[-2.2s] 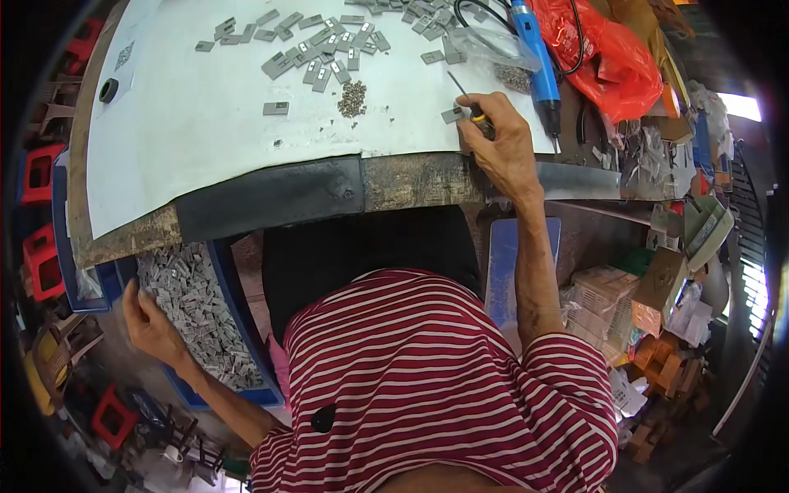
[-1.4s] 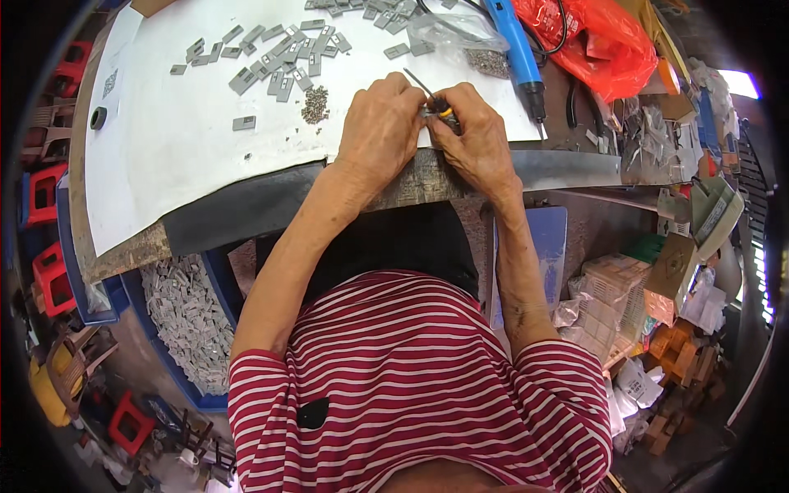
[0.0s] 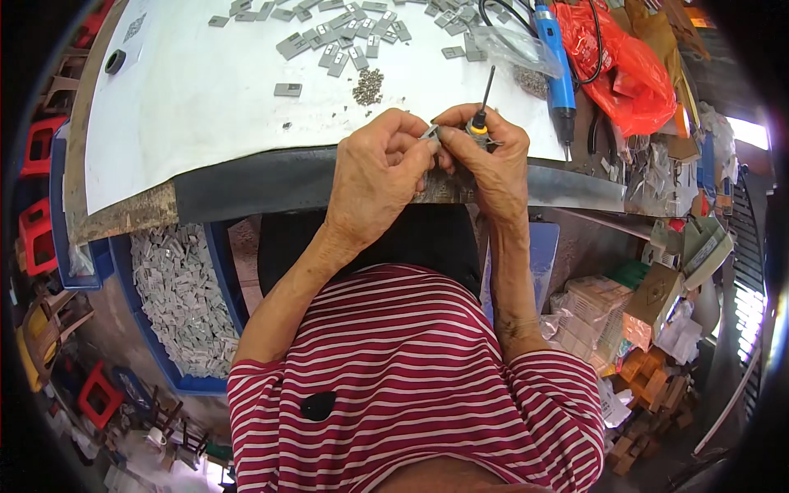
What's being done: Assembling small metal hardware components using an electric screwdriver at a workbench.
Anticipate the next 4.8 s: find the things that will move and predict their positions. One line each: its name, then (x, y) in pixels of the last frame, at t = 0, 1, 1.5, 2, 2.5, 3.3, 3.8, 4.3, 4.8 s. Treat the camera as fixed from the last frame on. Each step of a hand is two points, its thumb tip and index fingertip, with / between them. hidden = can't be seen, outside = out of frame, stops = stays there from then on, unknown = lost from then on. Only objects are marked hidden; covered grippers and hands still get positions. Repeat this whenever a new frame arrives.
manual screwdriver with grey wrapped handle: (478, 126) (390, 157) (390, 157) (391, 159) (397, 180) (356, 118) (307, 39) (252, 49) (224, 43)
small grey rectangular plate: (430, 133) (330, 105) (331, 106) (337, 106) (331, 114) (316, 100) (290, 91) stops
left hand: (434, 146)/(433, 138) (330, 115)/(330, 108) (333, 118)/(333, 111) (336, 119)/(335, 104) (332, 118)/(333, 105) (316, 110)/(314, 103) (292, 95)/(297, 98) (297, 101)/(304, 99) (295, 97)/(304, 92)
right hand: (444, 129)/(438, 125) (392, 168)/(378, 136) (393, 163)/(381, 133) (395, 164)/(381, 136) (410, 163)/(378, 143) (379, 143)/(340, 105) (277, 61)/(287, 6) (279, 60)/(229, 53) (231, 42)/(219, 26)

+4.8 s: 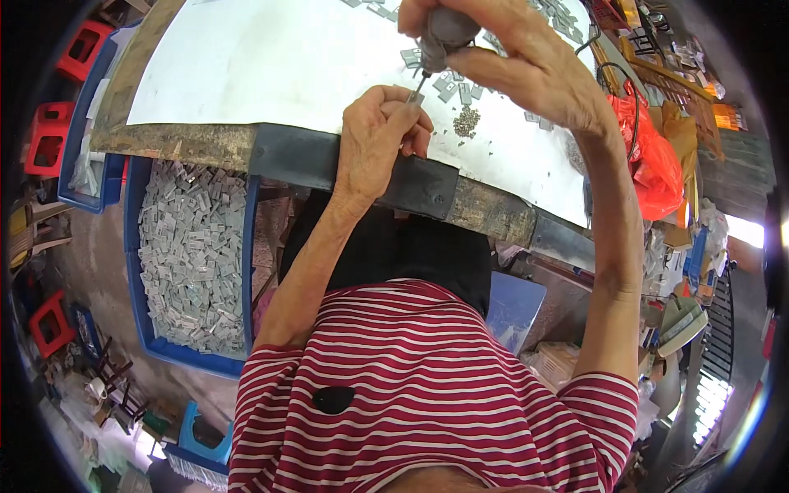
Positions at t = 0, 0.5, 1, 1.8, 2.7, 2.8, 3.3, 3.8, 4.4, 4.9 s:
manual screwdriver with grey wrapped handle: (441, 37) (467, 46) (470, 53) (480, 123) (501, 175) (503, 181) (508, 189) (562, 197) (570, 192) (605, 209)
small grey rectangular plate: (413, 100) (418, 99) (409, 100) (416, 100) (445, 99) (450, 103) (460, 106) (488, 105) (480, 120) (500, 144)
left hand: (416, 105)/(417, 103) (415, 105)/(416, 104) (412, 107)/(413, 105) (414, 106)/(415, 104) (445, 105)/(441, 99) (452, 110)/(447, 101) (460, 111)/(459, 104) (488, 108)/(486, 105) (483, 124)/(479, 119) (498, 145)/(498, 144)
right hand: (454, 42)/(440, 20) (460, 51)/(447, 13) (459, 60)/(471, 32) (510, 149)/(481, 111) (501, 196)/(500, 155) (503, 200)/(502, 160) (509, 208)/(514, 172) (560, 209)/(571, 184) (567, 207)/(580, 183) (597, 216)/(613, 202)

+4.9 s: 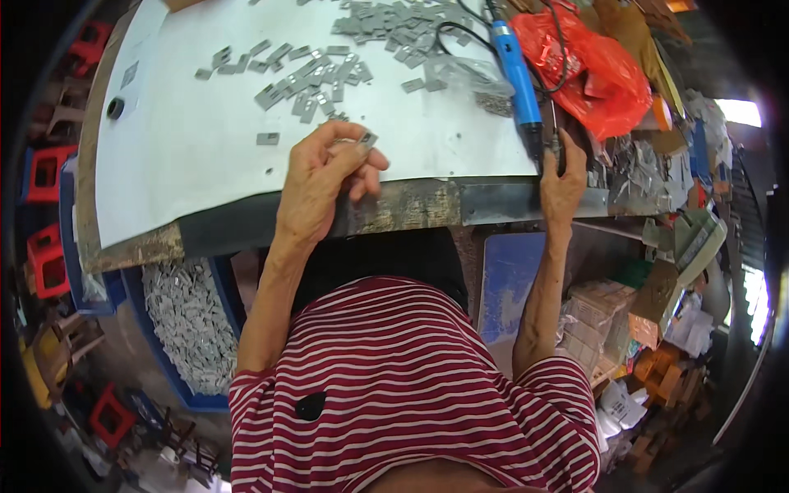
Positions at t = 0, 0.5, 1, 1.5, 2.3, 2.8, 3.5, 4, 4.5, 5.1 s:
blue electric screwdriver: (518, 80) (518, 80) (518, 80) (518, 80) (518, 80) (518, 80) (519, 69) (580, 112) (449, 69) (387, 61)
small grey rectangular plate: (366, 141) (355, 150) (343, 172) (322, 169) (262, 160) stops
left hand: (361, 144)/(368, 139) (349, 154)/(361, 145) (329, 175)/(344, 157) (314, 183)/(314, 161) (265, 169)/(259, 158) (252, 170)/(248, 160) (253, 171)/(248, 157) (254, 173)/(250, 158) (255, 170)/(251, 154) (256, 168)/(252, 152)
right hand: (550, 155)/(562, 132) (490, 143)/(486, 121) (359, 180)/(341, 159) (337, 179)/(331, 160) (319, 166)/(307, 146) (510, 110)/(509, 94) (520, 84)/(529, 72) (616, 131)/(580, 65) (382, 99)/(397, 30) (317, 73)/(334, 49)

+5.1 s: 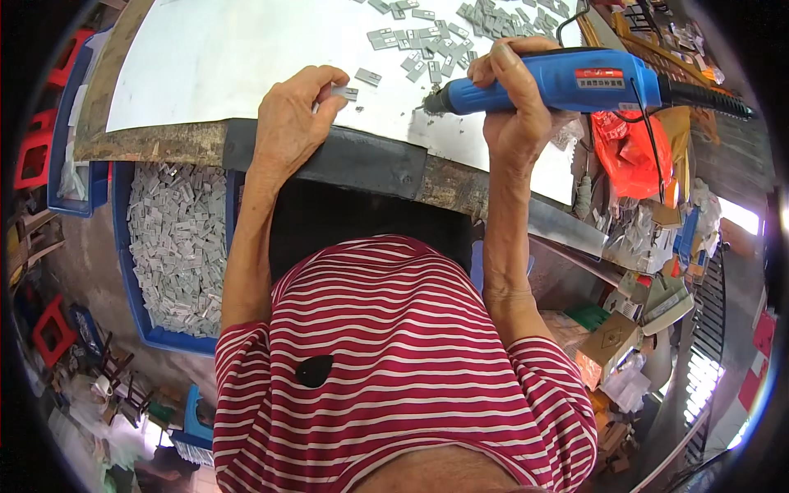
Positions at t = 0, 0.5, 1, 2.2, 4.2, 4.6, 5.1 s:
blue electric screwdriver: (555, 83) (581, 110) (598, 141) (608, 153) (610, 142) stops
left hand: (339, 100)/(340, 83) (386, 115)/(382, 92) (426, 127)/(420, 113) (418, 126)/(427, 124) (431, 135)/(440, 140) (424, 132)/(439, 136) (432, 143)/(434, 133)
right hand: (498, 55)/(518, 46) (556, 69)/(569, 62) (584, 105)/(603, 91) (609, 123)/(620, 97) (601, 99)/(612, 80) stops

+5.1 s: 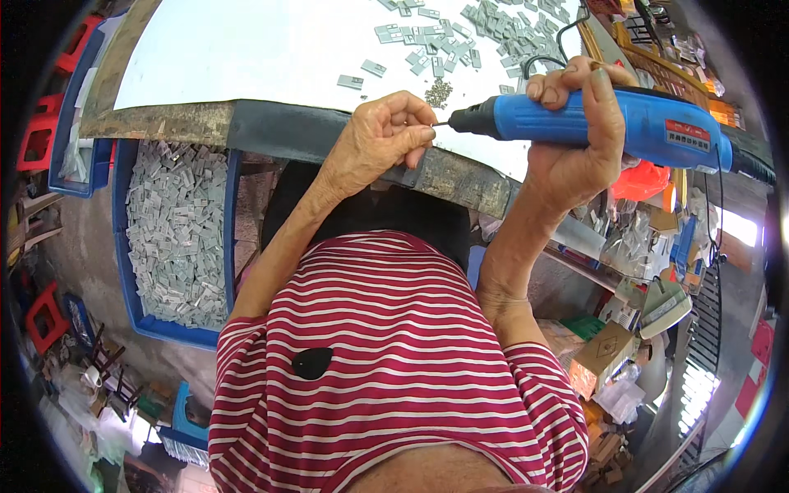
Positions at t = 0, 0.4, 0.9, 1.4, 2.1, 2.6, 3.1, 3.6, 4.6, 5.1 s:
blue electric screwdriver: (604, 123) (602, 123) (600, 122) (604, 123) (601, 120) (587, 98) (537, 36) (512, 24) (509, 46) (508, 59)
small grey rectangular plate: (350, 81) (350, 81) (350, 81) (350, 81) (349, 82) (380, 91) (398, 91) stops
left hand: (434, 132)/(436, 123) (435, 131)/(435, 128) (435, 133)/(435, 128) (434, 133)/(435, 124) (343, 86)/(341, 73) (373, 92)/(372, 82) (391, 95)/(390, 86) stops
right hand: (594, 85)/(605, 64) (590, 80)/(600, 64) (592, 86)/(604, 67) (593, 81)/(604, 64) (591, 77)/(597, 66) (561, 52)/(571, 43) (480, 11)/outside (451, 3)/outside (434, 27)/(449, 10) (427, 37)/(443, 23)

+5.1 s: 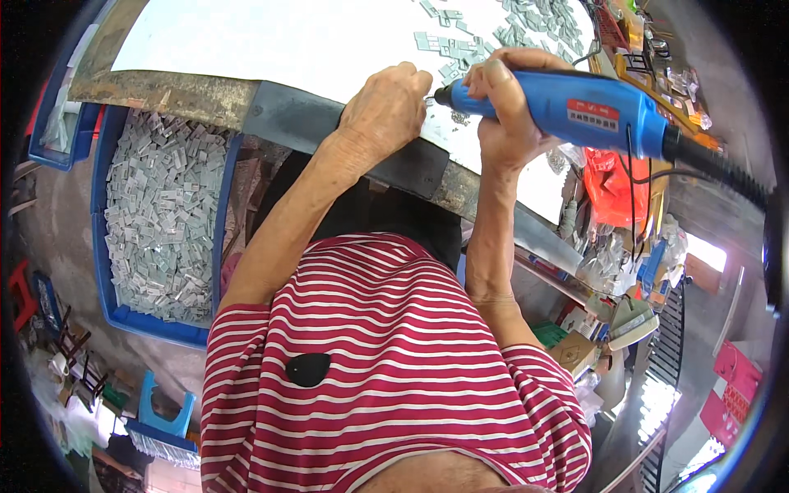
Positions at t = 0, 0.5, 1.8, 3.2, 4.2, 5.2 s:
blue electric screwdriver: (561, 106) (558, 86) (569, 136) (577, 139) (593, 153) (611, 167)
small grey rectangular plate: (428, 102) (427, 102) hidden (340, 56) stops
left hand: (419, 102)/(417, 91) (418, 101)/(417, 92) (417, 104)/(413, 98) (393, 99)/(402, 90) (430, 118)/(424, 107) (437, 118)/(435, 111)
right hand: (492, 64)/(509, 55) (492, 53)/(508, 43) (498, 101)/(521, 76) (557, 110)/(560, 94) (589, 132)/(595, 107) (628, 161)/(633, 133)

